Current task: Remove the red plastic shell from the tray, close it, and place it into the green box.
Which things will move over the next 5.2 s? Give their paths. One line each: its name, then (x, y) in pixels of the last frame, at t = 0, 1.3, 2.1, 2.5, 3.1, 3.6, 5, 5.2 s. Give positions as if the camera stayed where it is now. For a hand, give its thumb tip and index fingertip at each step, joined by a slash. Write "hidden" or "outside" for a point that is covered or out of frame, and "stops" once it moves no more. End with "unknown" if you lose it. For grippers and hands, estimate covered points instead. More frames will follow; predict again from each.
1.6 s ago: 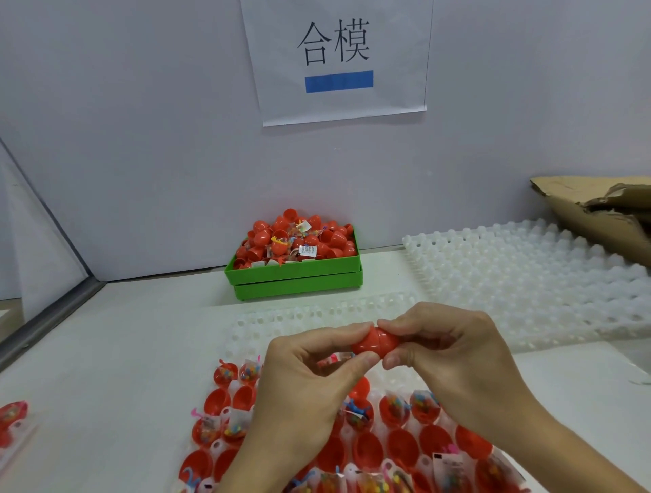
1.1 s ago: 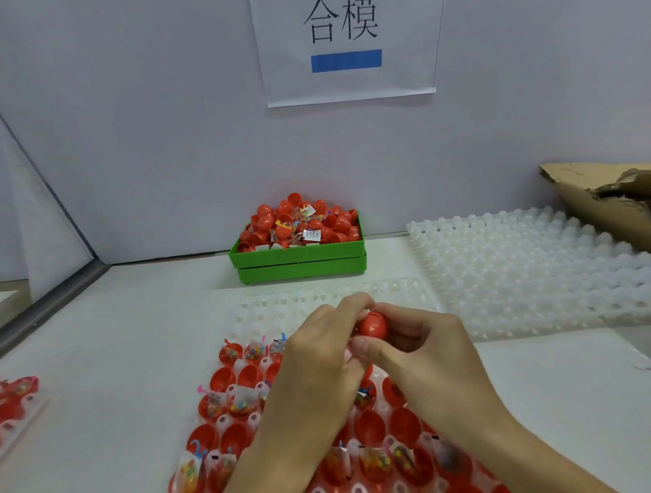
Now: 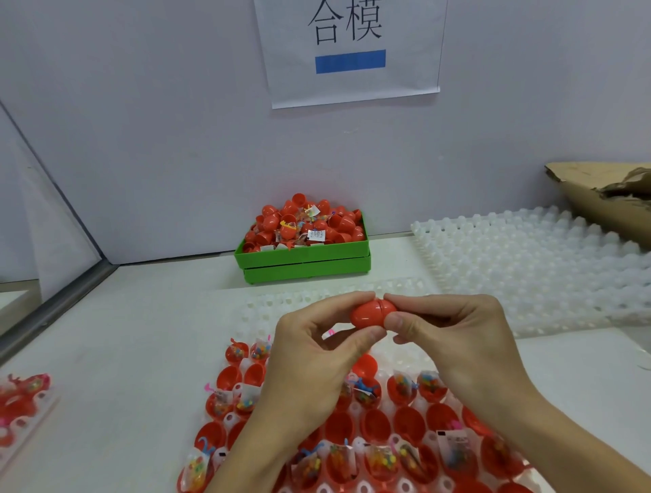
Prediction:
red plastic egg shell: (373, 314) (378, 323) (372, 316) (375, 317) (378, 328) (376, 332) (374, 320) (378, 323)
left hand: (381, 332)/(381, 295) (383, 341)/(387, 307) (384, 327)/(392, 298) (393, 335)/(399, 304) (381, 342)/(399, 319) (358, 340)/(393, 302) (384, 334)/(376, 285) (392, 337)/(388, 297)
right hand: (388, 323)/(382, 294) (388, 325)/(381, 307) (381, 320)/(380, 301) (386, 321)/(383, 304) (397, 329)/(376, 316) (396, 330)/(371, 323) (370, 328)/(353, 301) (373, 345)/(359, 306)

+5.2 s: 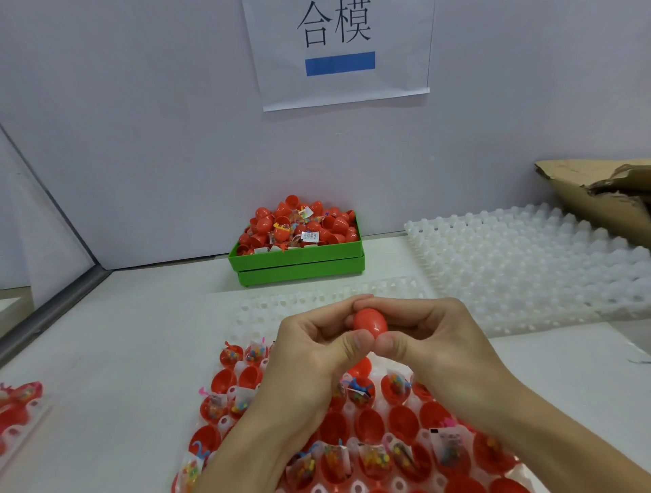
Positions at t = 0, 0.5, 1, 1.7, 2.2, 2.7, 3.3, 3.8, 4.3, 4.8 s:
red plastic egg shell: (369, 323) (370, 324) (350, 309) (353, 314) (368, 313) (531, 171) hidden hidden hidden hidden
red plastic egg shell with green toy: (361, 365) (361, 365) (361, 365) (361, 365) (361, 365) (361, 365) (361, 365) (361, 365) (355, 355) (366, 342)
left hand: (383, 337)/(379, 297) (375, 328)/(382, 306) (350, 311)/(366, 295) (367, 324)/(357, 284) (365, 321)/(359, 287) (357, 322)/(364, 297) (339, 317)/(347, 328) (322, 307)/(313, 350) (324, 307)/(322, 344) (342, 331)/(347, 302)
right hand: (364, 345)/(350, 307) (367, 350)/(353, 309) (358, 346)/(357, 281) (369, 317)/(363, 299) (371, 323)/(365, 301) (520, 170)/(509, 178) (441, 245)/(427, 248) (365, 337)/(363, 345) (347, 351)/(345, 349) (367, 334)/(358, 341)

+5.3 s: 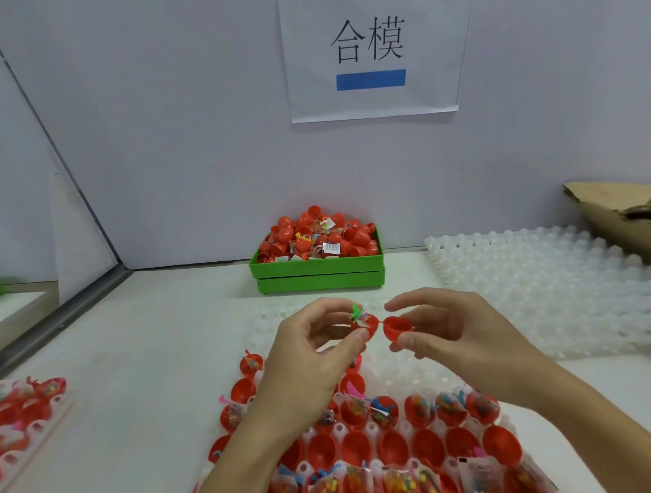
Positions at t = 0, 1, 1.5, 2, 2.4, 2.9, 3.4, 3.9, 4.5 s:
left hand: (368, 329)/(366, 310) (375, 329)/(371, 302) (372, 332)/(384, 312) (371, 329)/(376, 311) (371, 331)/(379, 320) (378, 338)/(378, 305) (385, 338)/(385, 314) (386, 343)/(386, 314) (387, 344)/(385, 311)
right hand: (394, 337)/(383, 310) (402, 315)/(375, 312) (404, 320)/(372, 313) (394, 326)/(391, 296) (388, 339)/(382, 306) (387, 337)/(384, 305) (391, 338)/(387, 309) (389, 336)/(385, 313) (393, 336)/(386, 316)

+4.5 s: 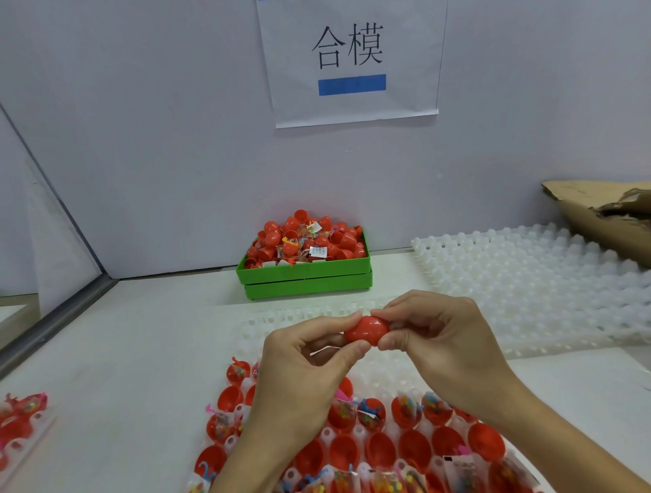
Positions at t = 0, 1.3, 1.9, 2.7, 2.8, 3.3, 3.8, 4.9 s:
red plastic egg shell with green toy: (366, 331) (366, 338) (350, 332) (359, 327) (358, 331) (357, 335) (363, 315) (363, 331)
left hand: (371, 346)/(368, 314) (369, 347)/(372, 332) (348, 342)/(361, 319) (367, 332)/(371, 306) (363, 328)/(371, 306) (358, 329)/(375, 305) (351, 324)/(365, 312) (350, 332)/(366, 315)
right hand: (378, 338)/(370, 318) (377, 341)/(366, 323) (362, 338)/(349, 317) (361, 326)/(347, 304) (360, 331)/(345, 305) (358, 344)/(348, 311) (364, 341)/(360, 288) (378, 342)/(363, 322)

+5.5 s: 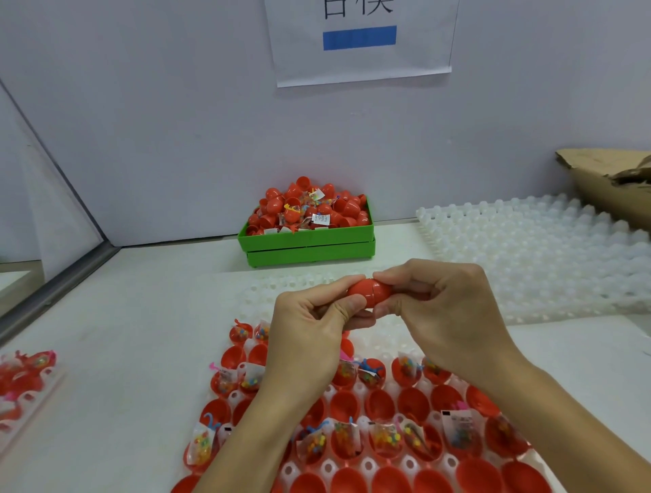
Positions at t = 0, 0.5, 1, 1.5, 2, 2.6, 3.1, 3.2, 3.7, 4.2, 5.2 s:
red plastic egg shell with green toy: (369, 294) (369, 292) (369, 293) (366, 293) (360, 295) (362, 294) (365, 289) (365, 288) (373, 282) (362, 281) (366, 268)
left hand: (360, 296)/(369, 272) (360, 294)/(368, 270) (361, 294)/(370, 271) (370, 290)/(381, 277) (364, 291)/(370, 275) (374, 304)/(366, 273) (366, 299)/(362, 272) (379, 307)/(370, 263) (376, 295)/(374, 256) (384, 294)/(369, 259) (375, 284)/(375, 259)
right hand: (379, 303)/(369, 282) (373, 304)/(374, 278) (374, 304)/(372, 282) (379, 297)/(369, 278) (372, 301)/(362, 280) (387, 293)/(371, 275) (350, 296)/(349, 271) (363, 283)/(347, 274) (392, 257)/(337, 278) (364, 283)/(336, 281) (402, 236)/(358, 311)

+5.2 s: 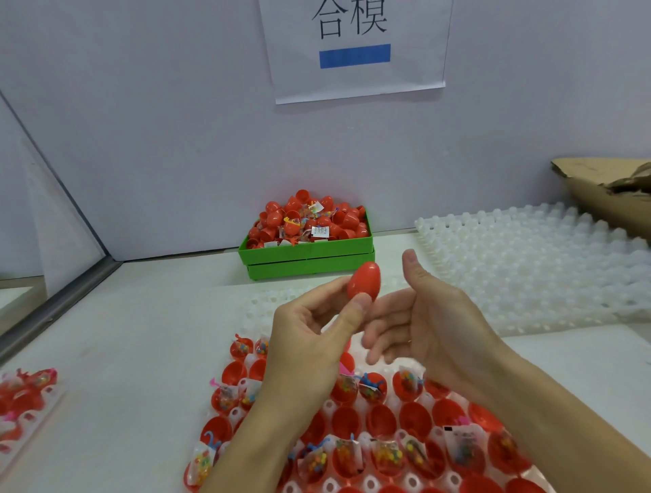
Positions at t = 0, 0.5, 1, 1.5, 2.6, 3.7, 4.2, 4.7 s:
red plastic egg shell with green toy: (364, 283) (362, 281) (372, 295) (368, 315) (359, 297) (464, 210) hidden hidden
left hand: (373, 299)/(373, 274) (349, 280)/(385, 289) (373, 309)/(367, 264) (355, 326)/(373, 282) (375, 311)/(366, 275) (402, 327)/(369, 282) unknown
right hand: (399, 251)/(357, 325) (362, 298)/(363, 262) (368, 296)/(354, 271) (367, 312)/(354, 327) (372, 311)/(358, 279) (460, 215)/(450, 216) unknown

